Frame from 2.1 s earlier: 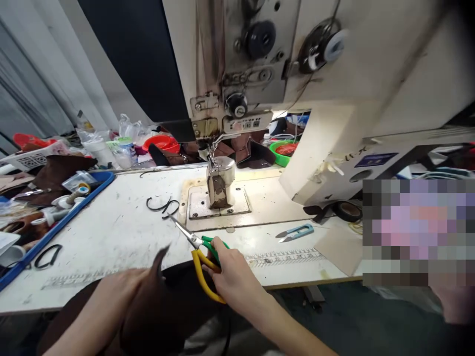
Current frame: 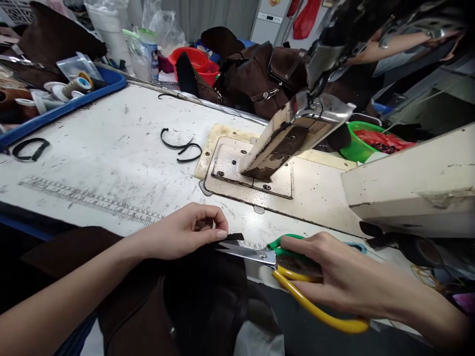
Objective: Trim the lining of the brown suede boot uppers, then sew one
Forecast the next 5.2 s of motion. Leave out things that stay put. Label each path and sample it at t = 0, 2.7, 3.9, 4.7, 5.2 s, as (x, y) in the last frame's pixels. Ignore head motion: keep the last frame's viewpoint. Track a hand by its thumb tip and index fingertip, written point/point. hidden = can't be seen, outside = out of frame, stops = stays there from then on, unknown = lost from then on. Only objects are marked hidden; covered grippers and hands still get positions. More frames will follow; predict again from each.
scissors with green and yellow handles: (273, 260) (226, 174) (263, 301) (227, 258) (237, 255)
brown suede boot upper: (163, 297) (134, 148) (164, 228) (154, 254) (157, 268)
left hand: (231, 233)/(223, 240) (98, 193)/(135, 177) (194, 212)/(206, 217) (218, 214)/(216, 220) (227, 210)/(219, 211)
right hand: (278, 272)/(298, 273) (204, 195)/(230, 168) (275, 332)/(290, 337) (233, 284)/(251, 291) (239, 281)/(254, 286)

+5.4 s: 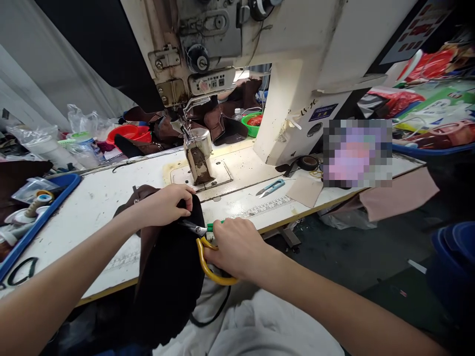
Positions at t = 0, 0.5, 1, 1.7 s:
scissors with green and yellow handles: (204, 233) (206, 236) (178, 241) (190, 225)
brown suede boot upper: (162, 265) (159, 261) (136, 237) (135, 234)
left hand: (188, 211)/(188, 216) (192, 211)/(188, 213) (161, 230)/(168, 236) (151, 233)/(157, 221)
right hand: (206, 245)/(219, 243) (211, 247)/(224, 247) (171, 233)/(182, 227) (198, 232)/(208, 231)

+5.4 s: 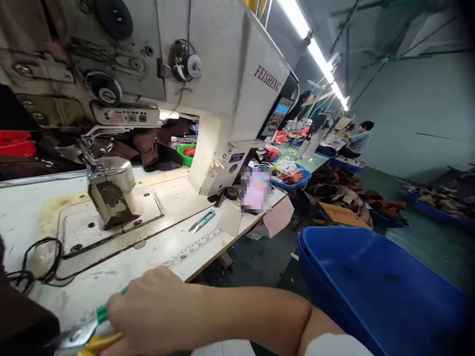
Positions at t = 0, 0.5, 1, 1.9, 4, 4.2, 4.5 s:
scissors with green and yellow handles: (89, 334) (115, 341) outside outside (193, 218) (198, 276) (182, 282)
brown suede boot upper: (19, 316) outside outside outside outside outside hidden
right hand: outside/(129, 330) (112, 354)/outside outside outside (185, 246)/(192, 232) (211, 274)/(214, 267) (189, 282)/(198, 269)

